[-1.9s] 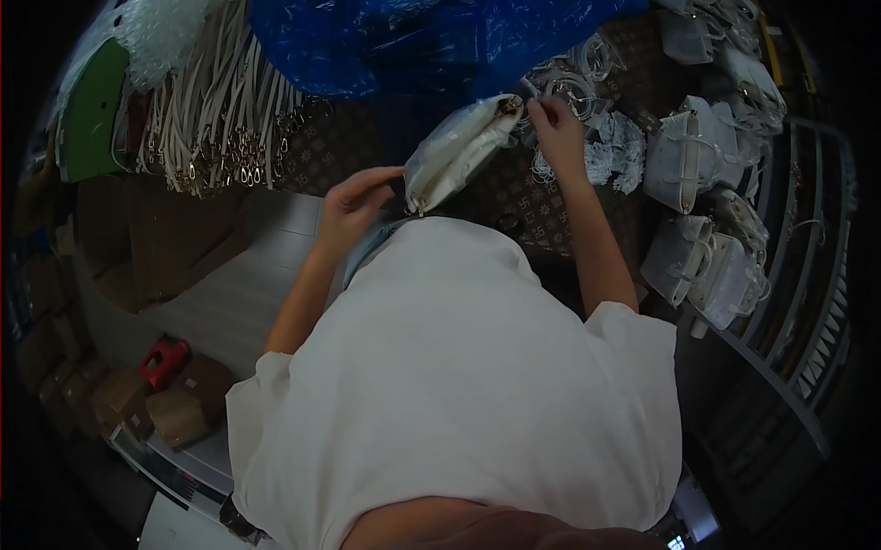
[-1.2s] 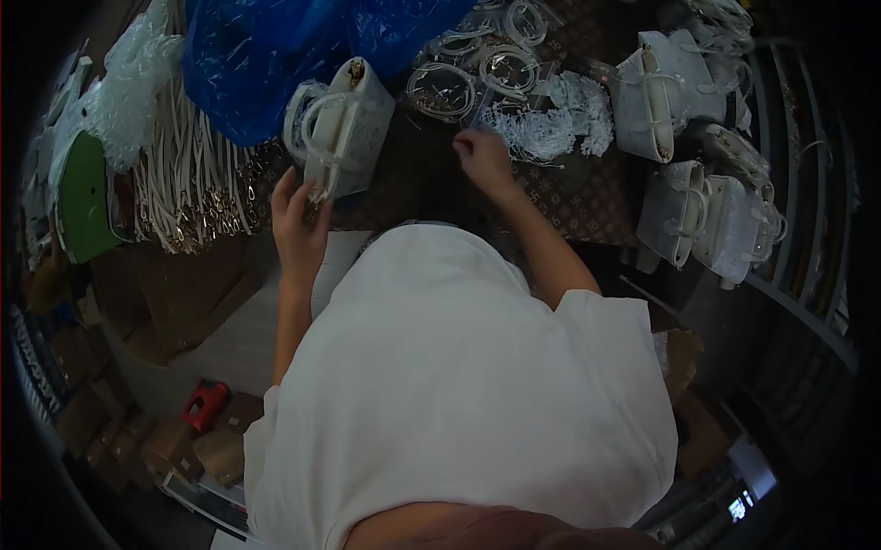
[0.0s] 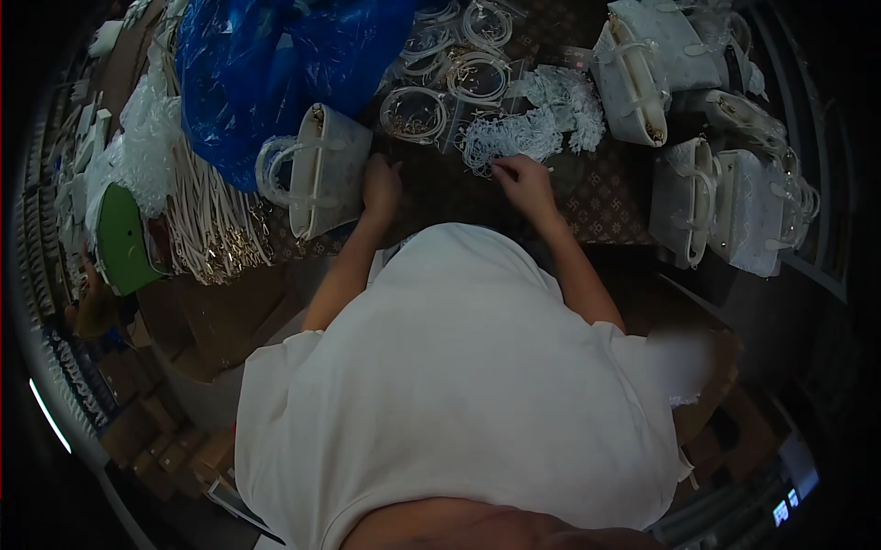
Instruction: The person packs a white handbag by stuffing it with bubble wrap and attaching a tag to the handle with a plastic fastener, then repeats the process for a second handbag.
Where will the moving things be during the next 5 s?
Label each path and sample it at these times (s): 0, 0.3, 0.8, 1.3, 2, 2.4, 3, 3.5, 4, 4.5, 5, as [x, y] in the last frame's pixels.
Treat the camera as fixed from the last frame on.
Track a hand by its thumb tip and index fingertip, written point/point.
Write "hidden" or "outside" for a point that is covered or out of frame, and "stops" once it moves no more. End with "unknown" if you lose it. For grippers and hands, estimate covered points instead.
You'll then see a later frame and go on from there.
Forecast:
dark hang tag: [395, 176] [420, 173] hidden hidden hidden hidden [395, 165] [339, 201] [330, 215] [311, 216] [313, 202]
white string tag fastener: [493, 162] [430, 179] [508, 210] [626, 239] [518, 185] [457, 178] [422, 178] [340, 192] [330, 206] [306, 206] [305, 188]
left hand: [394, 164]/[389, 163] [415, 191]/[411, 187] [508, 194]/[505, 193] [564, 169]/[570, 153] [378, 197]/[379, 199] [411, 192]/[412, 168] [390, 169]/[389, 158] [341, 213]/[340, 195] [321, 213]/[321, 198] [301, 210]/[294, 199] [293, 231]/[288, 224]
right hand: [497, 170]/[499, 162] [449, 183]/[441, 171] [511, 226]/[511, 220] [626, 247]/[622, 245] [526, 179]/[523, 180] [460, 181]/[465, 180] [424, 182]/[427, 178] [350, 196]/[352, 196] [336, 206]/[345, 197] [320, 209]/[317, 202] [308, 187]/[306, 184]

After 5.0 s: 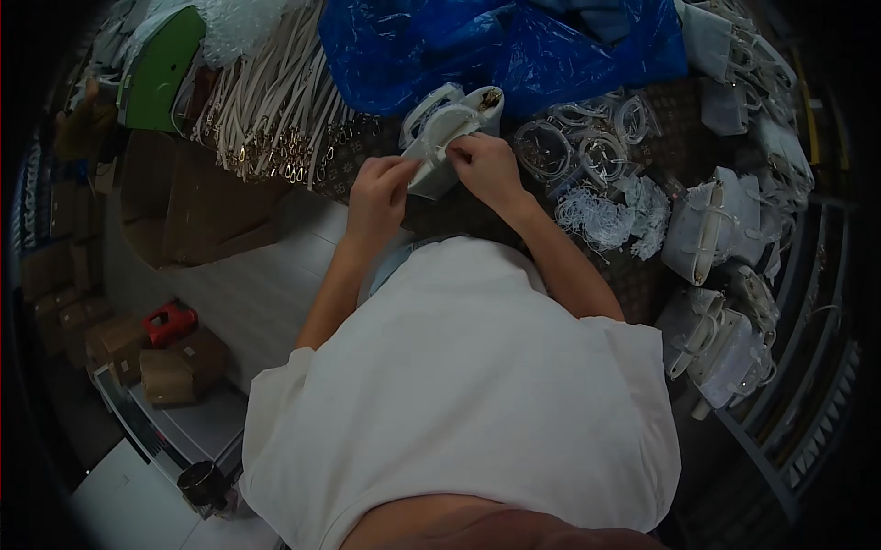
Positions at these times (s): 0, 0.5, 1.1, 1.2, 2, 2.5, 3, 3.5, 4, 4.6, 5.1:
white handbag: [450, 135] [452, 137] [450, 142] [450, 142] [450, 142] [450, 142] [451, 143] [681, 130] [720, 144] stops
white string tag fastener: [449, 151] [450, 162] [450, 180] [449, 186] [449, 183] [446, 184] hidden hidden hidden hidden hidden
left hand: [418, 183]/[418, 173] [420, 176]/[424, 170] [436, 208]/[438, 210] [439, 204]/[440, 204] [443, 194]/[441, 188] [446, 196]/[453, 188] [416, 210]/[421, 208] [428, 222]/[425, 222] [443, 192]/[444, 193] [494, 14]/[494, 2] outside
right hand: [453, 152]/[451, 148] [460, 165]/[459, 158] [468, 204]/[462, 202] [465, 207]/[457, 203] [457, 204]/[458, 202] [464, 202]/[464, 196] [463, 169]/[454, 157] [715, 157]/[721, 140] [740, 154]/[739, 154] [539, 104]/[536, 85] [566, 167]/[562, 162]

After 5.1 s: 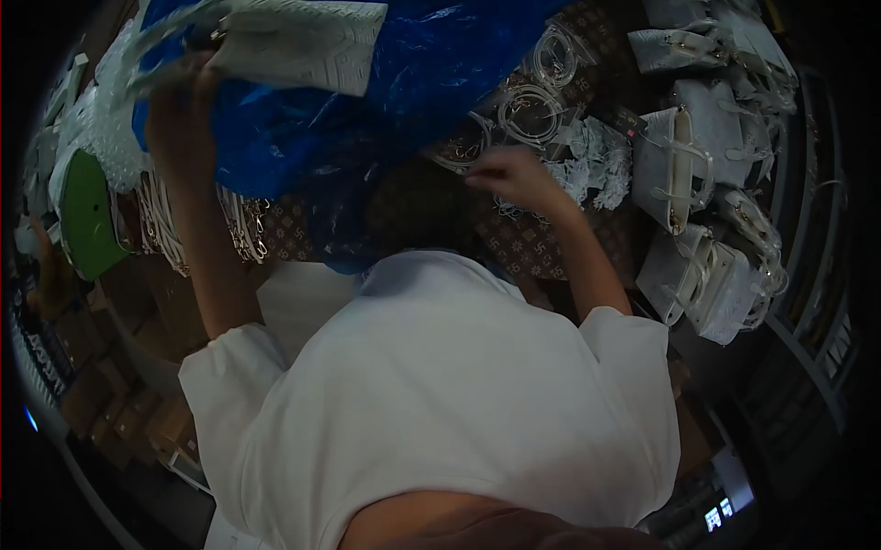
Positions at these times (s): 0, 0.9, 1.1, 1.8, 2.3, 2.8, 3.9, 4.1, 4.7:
white handbag: [292, 45] [380, 255] [380, 255] [383, 258] [391, 240] [389, 236] [405, 226] [406, 223] [400, 217]
coiled strap in clear packet: [460, 142] [460, 142] [460, 142] [460, 142] [466, 143] [506, 157] hidden hidden hidden
small white desiccant packet: hidden [603, 172] [613, 183] [433, 256] hidden hidden hidden hidden hidden
left hand: [218, 72]/[208, 62] [358, 332]/[368, 315] [287, 279]/[292, 264] [375, 280]/[357, 233] [361, 269]/[350, 243] [374, 284]/[354, 231] [376, 282]/[358, 233] [376, 281]/[359, 229] [270, 262]/[272, 239]
right hand: [474, 176]/[468, 169] [595, 175]/[604, 175] [605, 181]/[611, 175] [450, 254]/[442, 247] [468, 129]/[477, 113] [530, 163]/[537, 151] [391, 253]/[379, 231] [391, 260]/[386, 241] [357, 243]/[355, 227]

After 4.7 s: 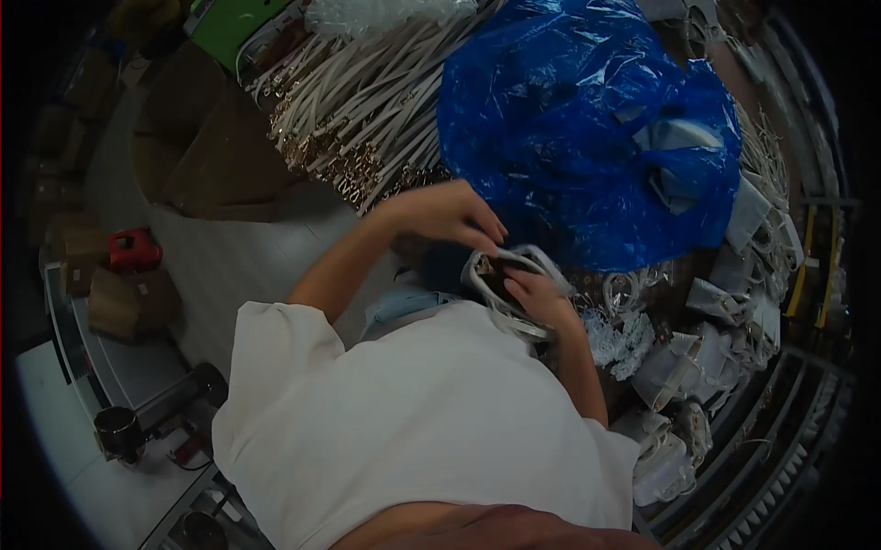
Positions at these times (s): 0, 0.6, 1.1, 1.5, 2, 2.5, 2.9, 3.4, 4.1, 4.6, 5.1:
bubble wrap sheet: hidden outside [512, 123] [576, 191] [543, 185] [500, 241] [481, 235] [511, 204] [640, 268] [514, 301] [503, 284]
left hand: [488, 244]/[497, 230] [446, 27]/[449, 26] [509, 91]/[512, 63] [406, 166]/[401, 146] [483, 229]/[488, 206] [425, 231]/[431, 202] [395, 229]/[409, 195] [437, 181]/[440, 170] [527, 312]/[551, 295] [503, 310]/[545, 245] [500, 300]/[538, 248]
right hand: [508, 285]/[504, 271] [562, 315]/[562, 291] [522, 177]/[605, 114] [626, 220]/[639, 208] [564, 237]/[619, 219] [526, 326]/[621, 230] [571, 230]/[605, 191] [559, 221]/[603, 193] [635, 292]/[654, 273] [526, 307]/[526, 290] [510, 304]/[511, 292]

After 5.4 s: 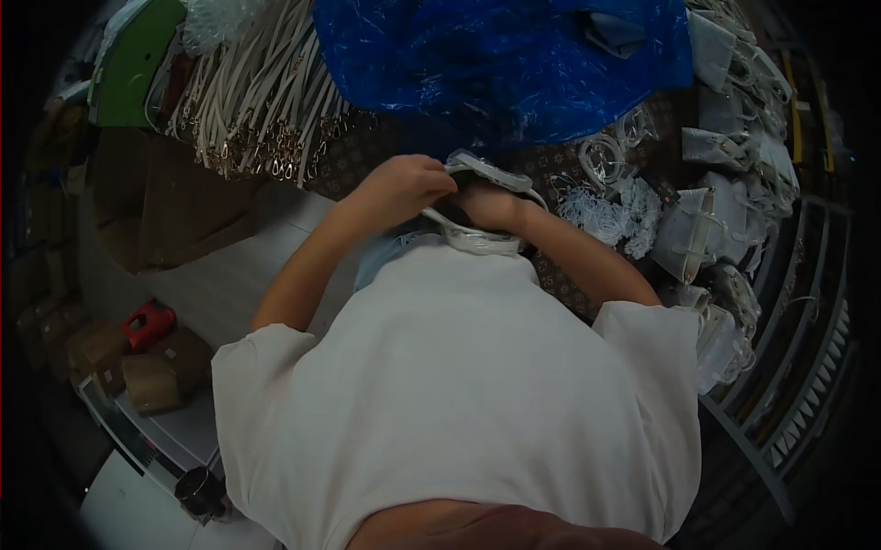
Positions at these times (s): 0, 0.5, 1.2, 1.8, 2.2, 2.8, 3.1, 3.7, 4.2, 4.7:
white handbag: [485, 203] [480, 209] [480, 218] [461, 199] [472, 188] [470, 182] [473, 185] [477, 182] [495, 174] [507, 159]
left hand: [432, 194]/[440, 182] [432, 210]/[438, 207] [423, 217]/[433, 209] [415, 239]/[419, 230] [441, 250]/[444, 243] [442, 241]/[447, 234] [446, 235]/[452, 227] [451, 229]/[459, 222] [461, 234]/[467, 228] [455, 194]/[453, 166]
right hand: [458, 201]/[449, 196] [457, 217]/[448, 204] [439, 220]/[437, 210] [493, 196]/[493, 183] [475, 194]/[471, 179] [498, 152]/[500, 147] [483, 175]/[488, 171] [475, 188]/[476, 180] [521, 130]/[526, 125] [562, 198]/[565, 194]

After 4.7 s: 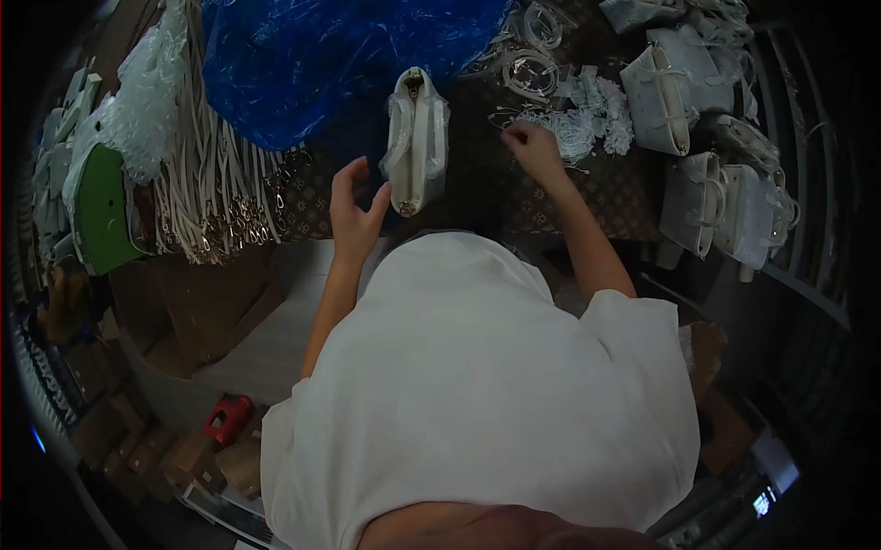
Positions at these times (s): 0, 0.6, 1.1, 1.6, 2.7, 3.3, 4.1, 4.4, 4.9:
white handbag: [416, 143] [416, 143] [416, 143] [416, 143] [416, 143] [416, 143] [416, 143] [409, 126] [410, 119]
dark hang tag: hidden hidden hidden [497, 120] [487, 200] [452, 191] [438, 211] hidden hidden
white string tag fastener: [501, 124] [490, 119] [613, 90] [524, 133] [478, 176] [448, 193] [433, 197] [430, 158] [408, 142]
left hand: [381, 183]/[365, 161] [412, 167]/[413, 149] [495, 174]/[497, 155] [502, 134]/[500, 122] [464, 173]/[475, 166] [441, 191]/[449, 178] [433, 194]/[434, 188] [391, 186]/[387, 179] [389, 164]/[390, 155]
right hand: [501, 131]/[504, 126] [494, 125]/[496, 120] [617, 91]/[615, 91] [529, 123]/[530, 120] [488, 174]/[497, 173] [461, 192]/[474, 176] [443, 201]/[438, 188] [438, 162]/[436, 160] [412, 148]/[413, 141]

